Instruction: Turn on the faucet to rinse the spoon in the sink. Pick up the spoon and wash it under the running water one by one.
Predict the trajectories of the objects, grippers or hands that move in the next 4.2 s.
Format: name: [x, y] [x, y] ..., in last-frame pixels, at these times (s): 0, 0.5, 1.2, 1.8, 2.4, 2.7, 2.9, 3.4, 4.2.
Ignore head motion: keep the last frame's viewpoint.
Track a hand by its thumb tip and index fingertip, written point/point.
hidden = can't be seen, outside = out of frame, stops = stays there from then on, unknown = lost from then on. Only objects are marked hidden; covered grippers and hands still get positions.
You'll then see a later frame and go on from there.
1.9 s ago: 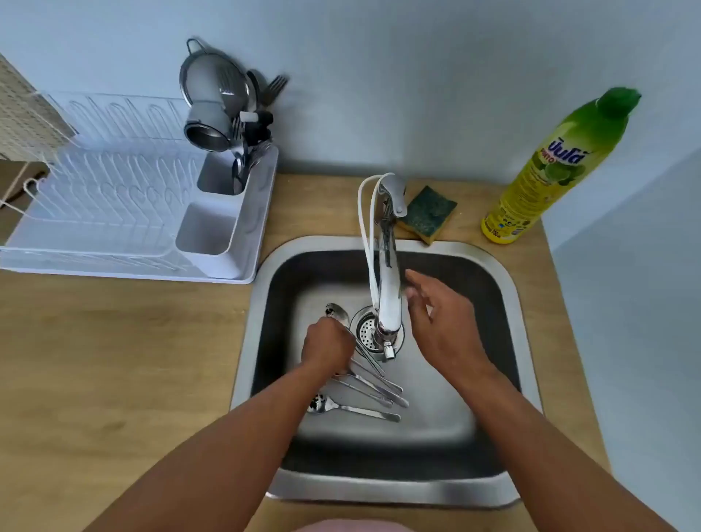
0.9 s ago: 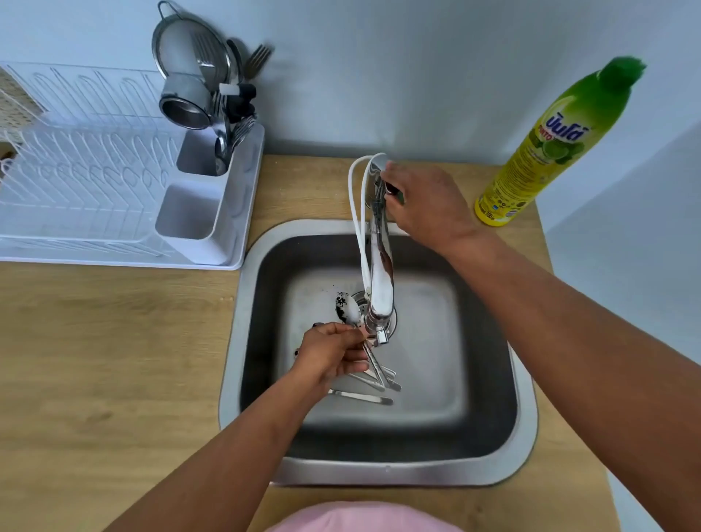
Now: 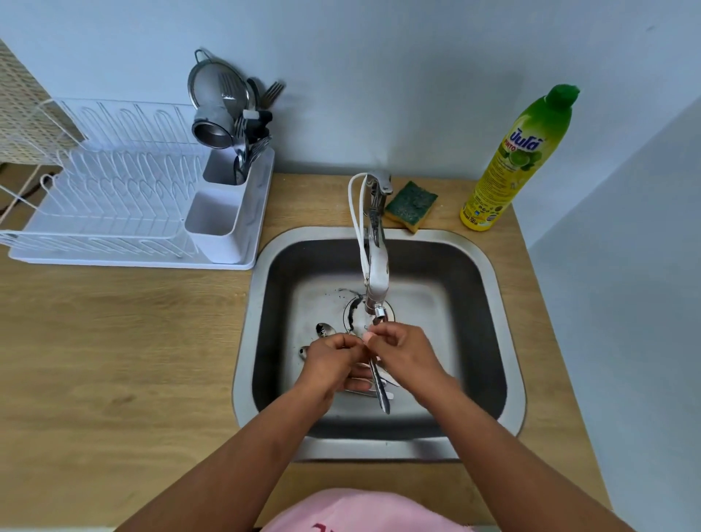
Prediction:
steel spoon: [371, 360] [385, 359] [380, 359] [378, 368] [381, 376] [380, 362] [373, 346] [373, 371] [391, 362]
left hand: [367, 349]/[367, 350] [361, 326]/[354, 332] [364, 313]/[376, 307] [363, 314]/[372, 320] [368, 319]/[378, 317] [373, 321]/[382, 317] [367, 325]/[381, 316] [369, 318]/[374, 319] [355, 347]/[356, 352]
right hand: [366, 338]/[368, 333] [375, 336]/[372, 331] [381, 315]/[358, 331] [370, 328]/[354, 348] [367, 348]/[363, 349] [370, 335]/[366, 335] [366, 332]/[365, 332] [365, 334]/[359, 338] [378, 346]/[377, 346]

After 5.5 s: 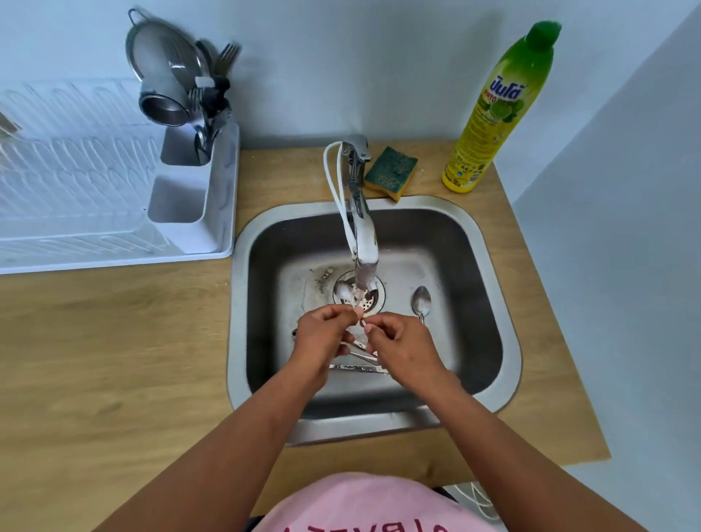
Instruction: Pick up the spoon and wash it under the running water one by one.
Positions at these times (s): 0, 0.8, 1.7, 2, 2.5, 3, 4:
small steel spoon: [358, 318] [366, 323] [375, 344] [372, 335] [382, 351] [395, 330] [434, 313]
large steel spoon: hidden hidden hidden hidden hidden [349, 340] [359, 323]
left hand: [359, 313]/[358, 315] [360, 300]/[366, 296] [359, 296]/[368, 288] [353, 292]/[363, 282] [345, 286]/[350, 290] [346, 332]/[341, 339] [360, 307]/[359, 313]
right hand: [370, 328]/[360, 325] [369, 334]/[369, 350] [359, 306]/[357, 308] [354, 305]/[355, 299] [354, 306]/[349, 313] [372, 309]/[370, 315] [362, 328]/[359, 331]

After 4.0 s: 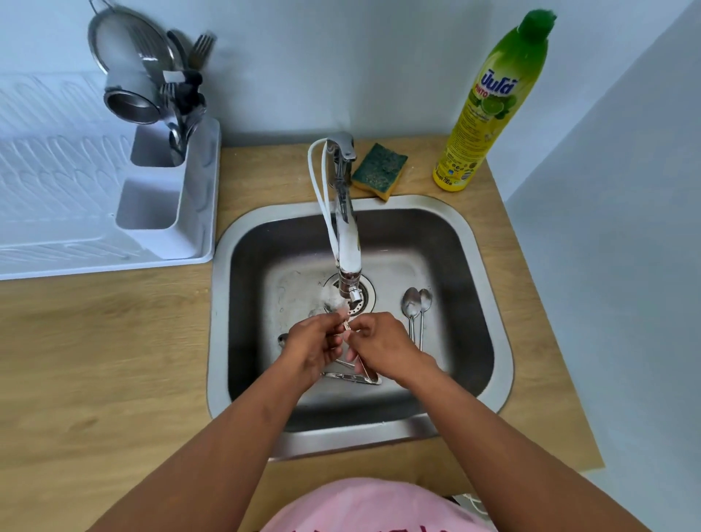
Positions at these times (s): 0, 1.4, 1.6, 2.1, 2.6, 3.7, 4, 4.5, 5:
large steel spoon: [346, 329] [365, 345] [378, 361] [368, 342] [362, 339] [423, 330] [422, 325] [420, 316] [420, 316]
slim steel teaspoon: hidden [335, 365] [335, 365] [335, 365] [335, 365] [327, 333] [323, 318] [333, 312] [354, 348]
left hand: [348, 312]/[346, 319] [337, 289]/[346, 287] [354, 294]/[363, 290] [335, 296]/[347, 295] [320, 304]/[331, 306] [333, 331]/[334, 343] [324, 320]/[322, 326] [343, 322]/[344, 323] [356, 313]/[364, 317]
right hand: [349, 335]/[347, 338] [340, 306]/[335, 321] [354, 322]/[348, 331] [349, 308]/[350, 312] [341, 316]/[336, 331] [425, 321]/[426, 317] [417, 330]/[423, 312] [348, 331]/[334, 332] [355, 354]/[341, 366]

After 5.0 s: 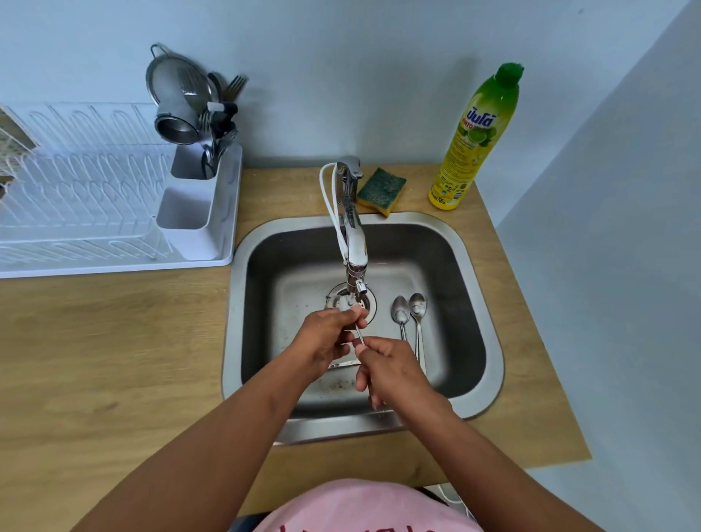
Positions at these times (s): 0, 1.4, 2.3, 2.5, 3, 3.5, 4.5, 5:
slim steel teaspoon: [359, 335] [357, 341] [369, 323] [368, 318] [420, 322] [421, 325] [424, 333] [424, 333]
flat-handled steel spoon: [342, 364] [342, 364] [342, 364] [342, 364] [330, 339] [356, 323] [360, 346] [357, 343]
left hand: [360, 311]/[367, 315] [342, 284]/[348, 285] [330, 337]/[337, 347] [345, 362]/[348, 375] [334, 344]/[333, 347] [355, 322]/[356, 333] [346, 294]/[353, 290] [337, 294]/[345, 289]
right hand: [359, 344]/[347, 354] [344, 307]/[344, 307] [351, 314]/[349, 311] [350, 316]/[347, 317] [423, 324]/[416, 313] [387, 324]/[383, 325] [359, 334]/[340, 341] [342, 297]/[337, 304]

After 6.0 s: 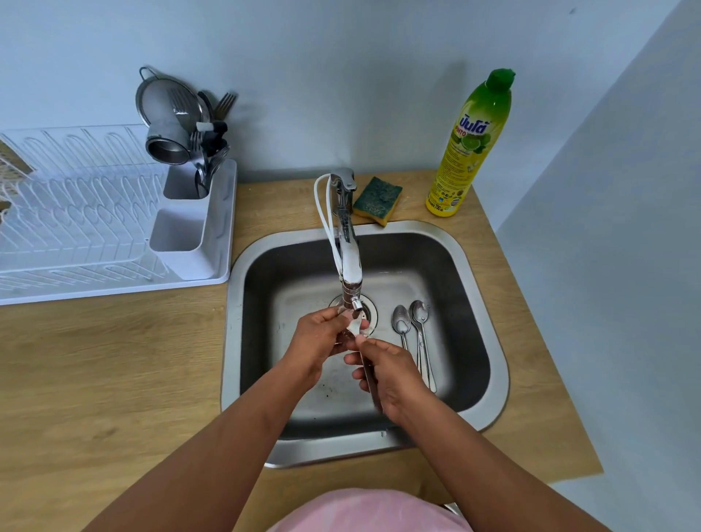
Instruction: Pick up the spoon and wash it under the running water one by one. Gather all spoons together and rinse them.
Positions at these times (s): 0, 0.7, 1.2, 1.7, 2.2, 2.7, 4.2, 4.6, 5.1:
steel spoon: [403, 333] [403, 333] [403, 330] [384, 340] hidden hidden hidden hidden hidden
large steel spoon: [419, 338] [419, 338] [414, 315] hidden hidden hidden hidden hidden hidden
flat-handled steel spoon: [365, 362] [361, 337] [355, 327] [348, 337] [339, 337] [335, 355] hidden hidden hidden
bunch of steel spoons: hidden hidden [411, 341] [389, 348] [364, 347] [357, 355] [349, 340] [359, 351] [355, 340]
left hand: [348, 315]/[359, 311] [356, 331]/[362, 335] [348, 331]/[353, 335] [345, 339]/[347, 346] [348, 344]/[361, 347] [339, 325]/[348, 337] [350, 326]/[354, 315] [360, 333]/[359, 320] [344, 285]/[344, 293]
right hand: [354, 341]/[346, 347] [359, 336]/[356, 345] [403, 342]/[419, 326] [376, 341]/[375, 340] [358, 339]/[354, 349] [357, 344]/[356, 361] [353, 361]/[348, 354] [340, 350]/[340, 363] [335, 344]/[347, 364]

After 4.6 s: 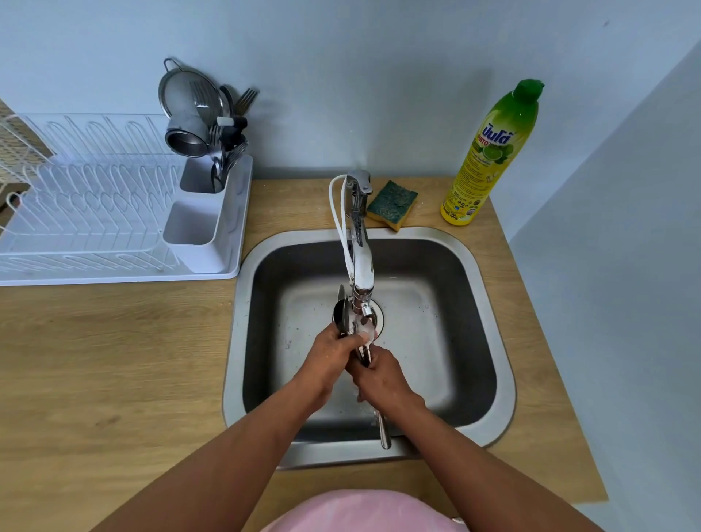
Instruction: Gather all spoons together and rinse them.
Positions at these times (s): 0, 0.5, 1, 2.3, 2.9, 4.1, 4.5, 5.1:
bunch of steel spoons: [364, 356] [361, 345] [366, 356] [369, 359] [369, 356] [356, 345] [377, 364] [364, 344]
left hand: [366, 338]/[365, 325] [354, 289]/[353, 297] [375, 299]/[378, 320] [363, 328]/[368, 316] [365, 319]/[367, 314] [355, 326]/[362, 327] [367, 327]/[375, 311] [362, 331]/[362, 341]
right hand: [345, 354]/[344, 367] [340, 348]/[351, 369] [343, 355]/[347, 363] [346, 341]/[348, 343] [357, 339]/[346, 342] [355, 337]/[347, 349] [366, 352]/[356, 355] [359, 332]/[347, 343]

